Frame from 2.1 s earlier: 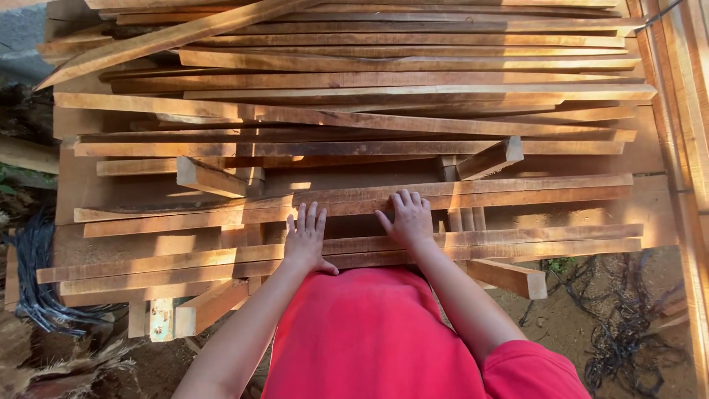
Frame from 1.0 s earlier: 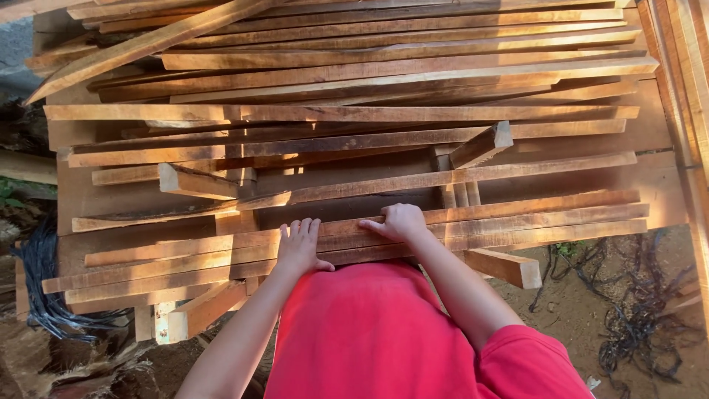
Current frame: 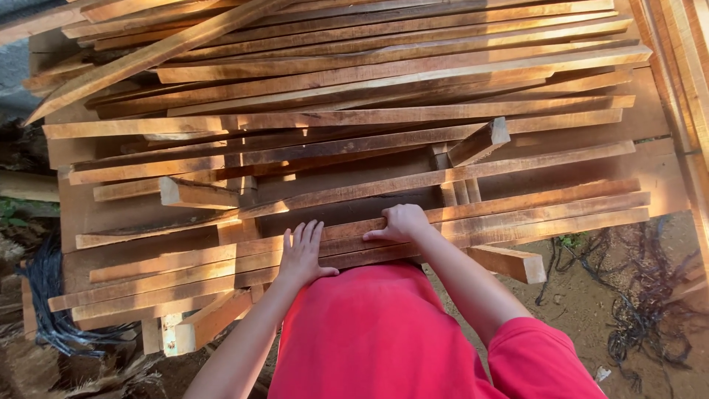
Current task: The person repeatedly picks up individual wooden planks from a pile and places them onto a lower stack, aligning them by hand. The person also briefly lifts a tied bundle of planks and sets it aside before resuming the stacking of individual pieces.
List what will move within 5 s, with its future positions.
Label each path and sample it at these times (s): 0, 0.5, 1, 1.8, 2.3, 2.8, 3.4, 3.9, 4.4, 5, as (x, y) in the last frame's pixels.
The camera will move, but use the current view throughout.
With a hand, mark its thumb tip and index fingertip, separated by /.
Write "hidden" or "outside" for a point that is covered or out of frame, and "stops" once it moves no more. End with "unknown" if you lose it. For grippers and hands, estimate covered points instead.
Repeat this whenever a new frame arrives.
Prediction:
warped plank with bark edge: (358, 190) (358, 190) (358, 190) (354, 210) (354, 215) (359, 212) (361, 213) (358, 210) (350, 216) (354, 211)
left hand: (334, 274)/(320, 224) (335, 274)/(318, 223) (334, 271)/(319, 222) (331, 269)/(333, 242) (330, 269)/(331, 242) (331, 269)/(331, 241) (331, 270)/(332, 242) (334, 267)/(332, 232) (341, 269)/(338, 213) (342, 267)/(340, 209)
right hand: (364, 240)/(388, 226) (363, 232)/(387, 225) (370, 228)/(394, 221) (353, 208)/(365, 208) (347, 220)/(368, 210) (348, 219)/(369, 208) stops

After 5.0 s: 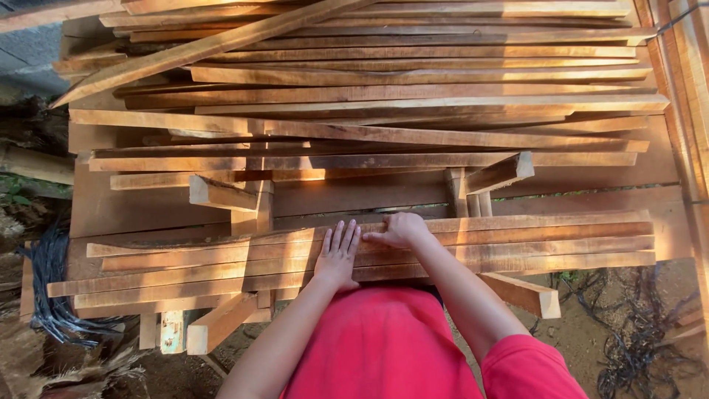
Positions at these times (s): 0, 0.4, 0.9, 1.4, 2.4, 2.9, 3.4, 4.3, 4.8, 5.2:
long pale wooden plank: (359, 133) (359, 133) (367, 117) (383, 104) (402, 198) (372, 209) (360, 208) (364, 234) (365, 255) (365, 278)
left hand: (355, 287)/(356, 228) (363, 230)/(355, 213) (333, 143)/(327, 119) (314, 125)/(310, 106) (303, 212)/(297, 192) (304, 226)/(306, 207) (319, 222)/(317, 209) (328, 246)/(321, 230) (331, 272)/(329, 254) (335, 288)/(332, 269)
right hand: (368, 235)/(387, 227) (378, 208)/(386, 205) (418, 141)/(427, 118) (424, 124)/(432, 98) (454, 208)/(459, 183) (432, 215)/(431, 192) (405, 215)/(409, 198) (401, 240)/(413, 225) (404, 260)/(405, 241) (408, 283)/(410, 263)

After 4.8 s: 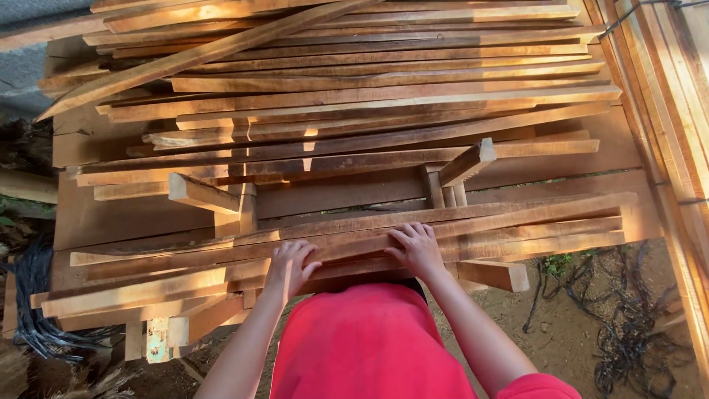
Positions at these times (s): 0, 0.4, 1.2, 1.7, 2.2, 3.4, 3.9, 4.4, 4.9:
long pale wooden plank: (349, 246) (352, 267) (351, 267) (357, 265) stops
left hand: (318, 266)/(316, 249) (322, 282)/(318, 263) (317, 284)/(318, 264) (317, 284)/(317, 265) (317, 286)/(317, 270) (319, 288)/(319, 270) (326, 286)/(323, 269) (326, 221)/(317, 224) (324, 146)/(319, 134)
right hand: (387, 252)/(388, 234) (392, 274)/(393, 255) (397, 274)/(395, 254) (398, 276)/(395, 255) (397, 277)/(395, 257) (392, 279)/(390, 261) (391, 277)/(393, 261) (367, 217)/(378, 215) (378, 135)/(385, 122)

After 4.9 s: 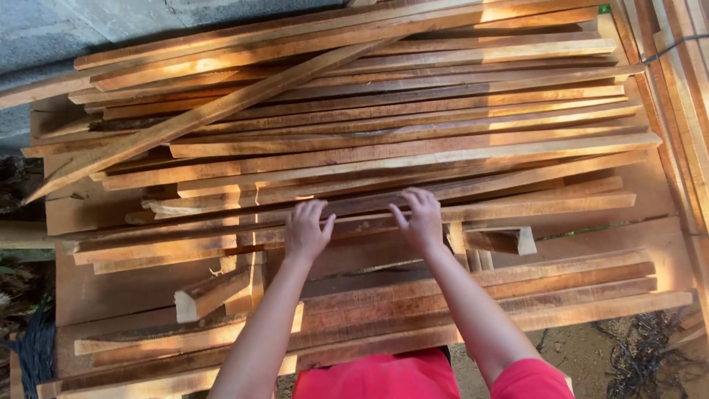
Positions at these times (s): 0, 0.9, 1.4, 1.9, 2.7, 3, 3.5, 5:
wooden plank with pointed end: (277, 83) (277, 83) (277, 83) (277, 83) (325, 107) (336, 126) (344, 158) (351, 206)
bundle of wooden planks: (332, 33) (332, 33) (332, 33) (335, 43) (334, 66) (338, 93) (347, 134) (359, 221)
left hand: (334, 218)/(327, 205) (313, 118)/(293, 103) (285, 43)/(251, 11) (280, 67)/(252, 42) (289, 98)/(262, 70) (288, 120)/(265, 89) (299, 170)/(283, 135) (316, 238)/(300, 214)
right hand: (391, 208)/(398, 196) (382, 117)/(402, 90) (380, 37)/outside (386, 51)/(402, 15) (386, 80)/(397, 43) (396, 105)/(405, 71) (413, 142)/(417, 107) (406, 233)/(416, 200)

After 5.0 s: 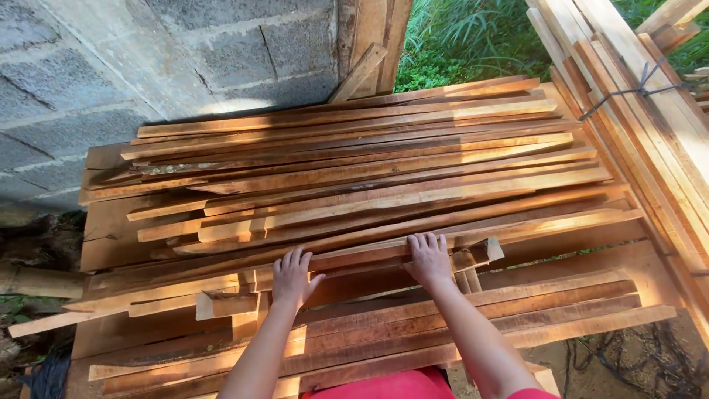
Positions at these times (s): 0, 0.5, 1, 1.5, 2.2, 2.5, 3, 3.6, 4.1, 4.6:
wooden plank with pointed end: (354, 249) (352, 239) (353, 286) (352, 296) (355, 304) (356, 305) (352, 318) (355, 346) (353, 356) (360, 356)
left hand: (322, 275)/(308, 254) (304, 257)/(299, 238) (306, 310)/(300, 286) (312, 319)/(307, 296) (325, 314)/(315, 304) (322, 311)/(313, 306) (322, 332)/(313, 321) (329, 360)/(323, 343) (337, 380)/(324, 350) (342, 377)/(329, 353)
right hand: (405, 268)/(411, 238) (411, 244)/(413, 228) (411, 291)/(421, 267) (403, 300)/(408, 278) (389, 292)/(397, 286) (390, 293)/(399, 290) (395, 323)/(404, 304) (386, 349)/(387, 331) (387, 361)/(389, 341) (382, 366)/(393, 345)

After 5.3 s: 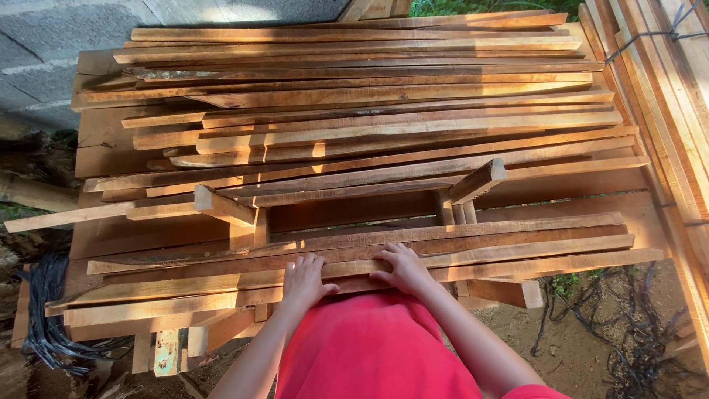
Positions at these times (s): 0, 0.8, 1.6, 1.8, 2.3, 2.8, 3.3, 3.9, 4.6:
wooden plank with pointed end: (348, 268) (354, 241) (353, 242) (353, 236) (351, 239) (352, 243) (355, 263) (353, 268) (352, 270)
left hand: (333, 288)/(324, 264) (329, 254)/(326, 236) (328, 255)/(326, 237) (324, 251)/(322, 235) (331, 251)/(327, 234) (327, 256)/(326, 238) (330, 276)/(328, 260) (337, 279)/(333, 263) (340, 277)/(336, 263)
right hand: (374, 277)/(376, 260) (374, 248)/(377, 230) (382, 249)/(382, 230) (382, 247)/(384, 227) (376, 252)/(378, 229) (381, 250)/(379, 233) (380, 271)/(379, 253) (381, 271)/(381, 258) (381, 275)/(381, 260)

